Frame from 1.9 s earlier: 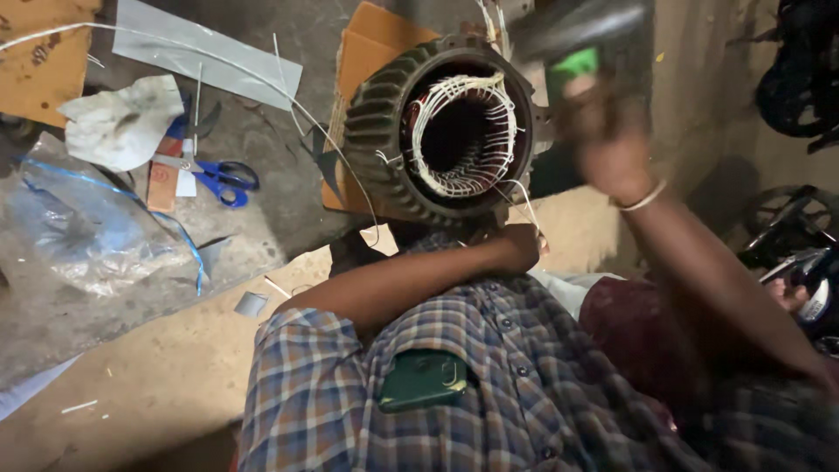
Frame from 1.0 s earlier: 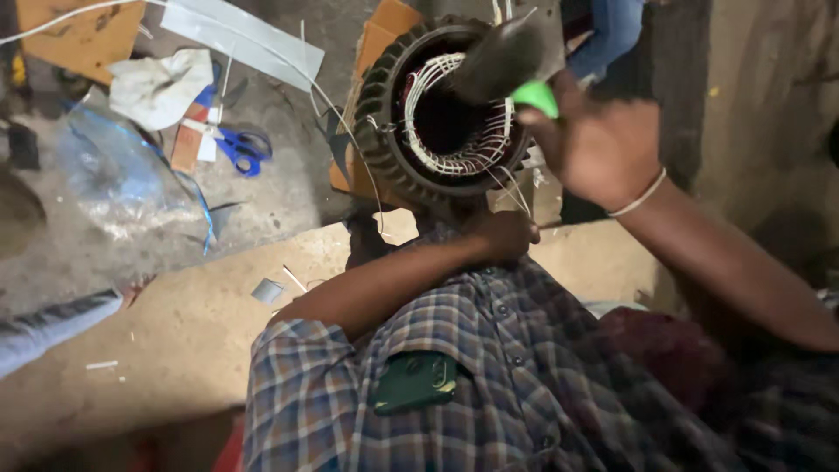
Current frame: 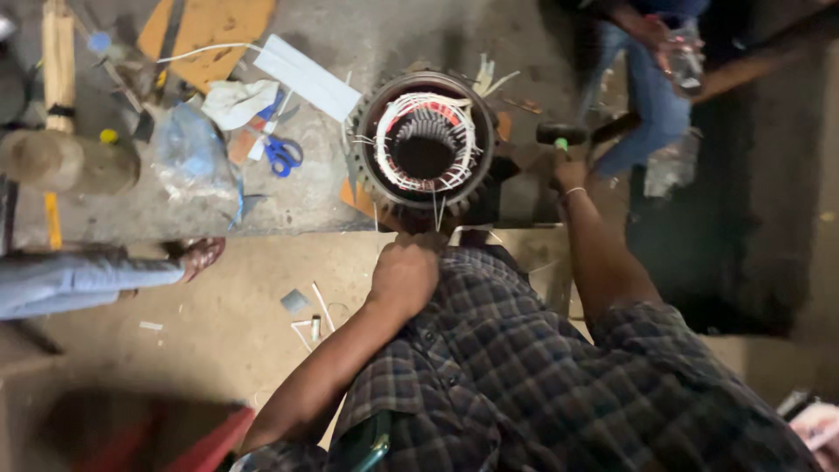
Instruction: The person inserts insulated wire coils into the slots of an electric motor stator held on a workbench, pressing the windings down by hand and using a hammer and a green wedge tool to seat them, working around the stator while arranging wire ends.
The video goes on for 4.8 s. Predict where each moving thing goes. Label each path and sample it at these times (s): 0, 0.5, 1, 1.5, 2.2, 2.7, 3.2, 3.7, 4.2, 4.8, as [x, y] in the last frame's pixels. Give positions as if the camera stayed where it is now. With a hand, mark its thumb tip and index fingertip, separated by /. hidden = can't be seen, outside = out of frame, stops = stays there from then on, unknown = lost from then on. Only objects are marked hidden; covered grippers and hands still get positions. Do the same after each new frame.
mallet with green handle: [561, 142] [520, 127] [512, 116] [512, 116] [512, 116] [512, 116] [512, 116] [512, 116] [512, 116] [530, 136]
white binding cord: [438, 214] [452, 203] hidden hidden [435, 161] [469, 207] [496, 245] [451, 150] [489, 209] [500, 149]
left hand: [430, 257]/[434, 249] [474, 257]/[460, 249] [481, 207]/[478, 191] [437, 190]/[445, 189] [458, 119]/[452, 100] [529, 235]/[537, 224] [449, 186]/[457, 184] [452, 132]/[452, 106] [526, 161]/[547, 124] [428, 186]/[424, 184]
right hand: [550, 120]/[556, 143] [514, 133]/[508, 122] [462, 211]/[459, 209] [461, 221]/[458, 214] [466, 223]/[457, 211] [476, 212]/[465, 202] [473, 214]/[469, 208] [473, 206]/[461, 203] [498, 184]/[498, 163] [522, 106]/[557, 92]

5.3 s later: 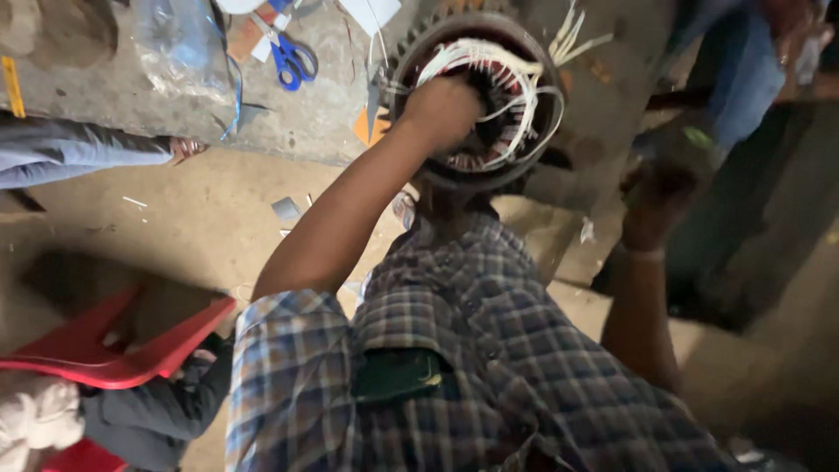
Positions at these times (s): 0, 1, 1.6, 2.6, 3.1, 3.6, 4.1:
mallet with green handle: [682, 151] [522, 178] [526, 121] [497, 111] [487, 75] [615, 95] [589, 137]
white binding cord: [540, 100] [550, 85] [533, 184] [540, 187] [545, 183] [541, 185] [538, 178]
left hand: [467, 135]/[457, 122] [471, 101]/[475, 100] [541, 230]/[544, 224] [546, 232]/[542, 229] [551, 232]/[556, 223] [550, 227]/[558, 225] [540, 222]/[551, 220]
right hand: [632, 161]/[675, 147] [522, 193]/[530, 174] [553, 141]/[565, 107] [512, 118]/[529, 96] [500, 96]/[521, 67] [543, 146]/[581, 109] [574, 168]/[602, 141]

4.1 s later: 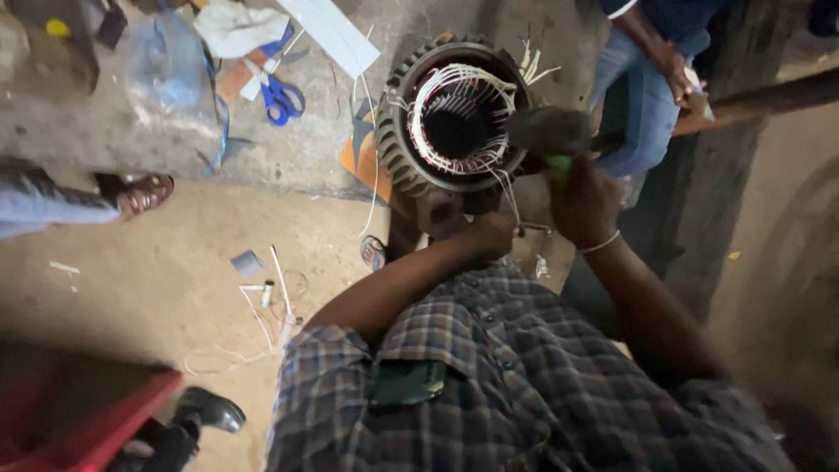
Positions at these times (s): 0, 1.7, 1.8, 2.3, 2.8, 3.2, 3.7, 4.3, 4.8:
mallet with green handle: [554, 147] [542, 110] stops
white binding cord: [509, 197] [541, 189] [542, 195] [534, 202] [489, 137] [463, 118] [479, 156] [494, 195] [496, 185]
left hand: [516, 235]/[524, 233] [488, 160]/[498, 151] [460, 165]/[467, 164] [488, 156]/[492, 147] [489, 103]/[484, 80] [466, 72]/[467, 65] [601, 140]/[619, 128] [463, 159]/[473, 157] [483, 147]/[492, 114]
right hand: [544, 175]/[564, 151] [502, 196]/[497, 187] [506, 196]/[500, 188] [502, 190]/[500, 187] [502, 186]/[491, 178] [498, 191]/[495, 173] [509, 177]/[502, 168] [506, 179]/[494, 173] [506, 179]/[497, 176]

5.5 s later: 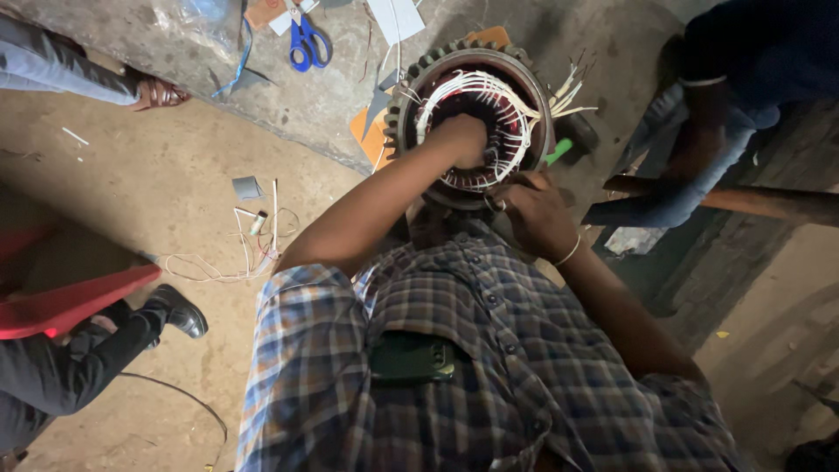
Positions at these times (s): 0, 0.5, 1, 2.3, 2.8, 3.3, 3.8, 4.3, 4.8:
mallet with green handle: [568, 143] [568, 143] [568, 143] [562, 137] [588, 206] [566, 207] [625, 162] [526, 136] [492, 136]
white binding cord: [496, 205] [482, 155] [495, 114] [507, 145] [517, 145] [525, 142] [533, 174] [519, 205] [530, 207]
left hand: [472, 158]/[470, 149] [494, 109]/[498, 101] [515, 56]/[497, 35] [466, 160]/[456, 131] [468, 158]/[453, 135] [479, 147]/[463, 128] [528, 213]/[535, 208] [516, 243]/[518, 235] [521, 239]/[522, 235]
right hand: [503, 203]/[496, 199] [501, 210]/[489, 196] [497, 213]/[493, 203] [532, 124]/[562, 121] [571, 218]/[559, 203] [524, 221]/[526, 213] [590, 196]/[589, 185] [539, 156]/[561, 143] [504, 159]/[525, 141]

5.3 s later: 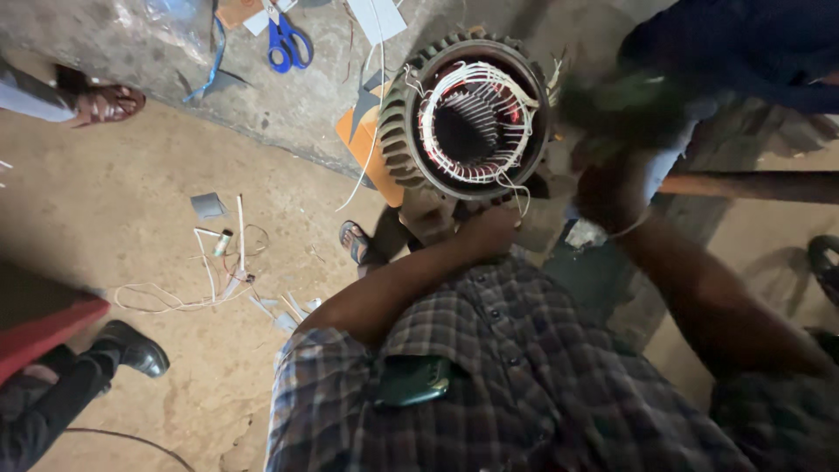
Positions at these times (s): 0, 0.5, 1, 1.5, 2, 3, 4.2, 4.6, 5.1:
mallet with green handle: [623, 118] [630, 110] [559, 135] stops
white binding cord: [519, 194] [497, 194] [524, 196] [575, 200] [520, 209] [493, 112] [549, 190] [536, 195] [541, 184]
left hand: [516, 233]/[516, 226] [492, 227]/[489, 222] [539, 182]/[527, 171] [647, 209]/[646, 215] [467, 159]/[477, 159] [507, 86]/[490, 71] [480, 185]/[487, 162] [484, 175]/[486, 153] [477, 161]/[486, 158]
right hand: [549, 148]/[571, 124] [584, 130]/[593, 136] [569, 104]/[565, 119] [504, 185]/[496, 176] [505, 197]/[508, 190] [511, 190]/[501, 180] [519, 165]/[518, 165] [517, 176]/[514, 175] [526, 159]/[520, 165]

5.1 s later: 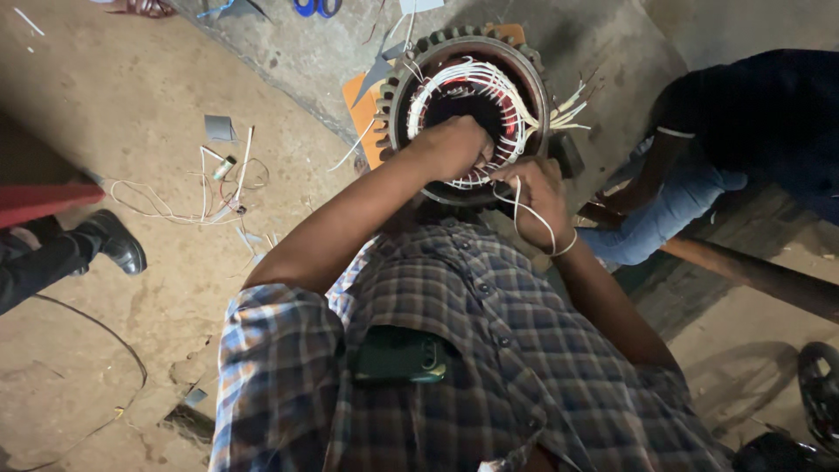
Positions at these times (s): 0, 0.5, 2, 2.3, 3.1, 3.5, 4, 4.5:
mallet with green handle: [564, 157] [564, 157] [564, 157] [564, 157] [572, 236] [559, 296] [533, 199] [573, 167]
white binding cord: [522, 205] [517, 224] hidden [537, 159] [503, 149] [510, 151] [489, 142] [526, 186]
left hand: [469, 163]/[480, 163] [487, 162]/[498, 151] [593, 167]/[633, 108] [469, 150]/[470, 147] [444, 147]/[442, 130] [453, 138]/[443, 136] [456, 133]/[447, 131] [531, 234]/[538, 231]
right hand: [511, 176]/[504, 179] [507, 200]/[498, 187] [549, 145]/[536, 143] [606, 151]/[594, 163] [519, 237]/[523, 242] [505, 244]/[506, 245] [503, 216]/[511, 212] [547, 194]/[559, 186]

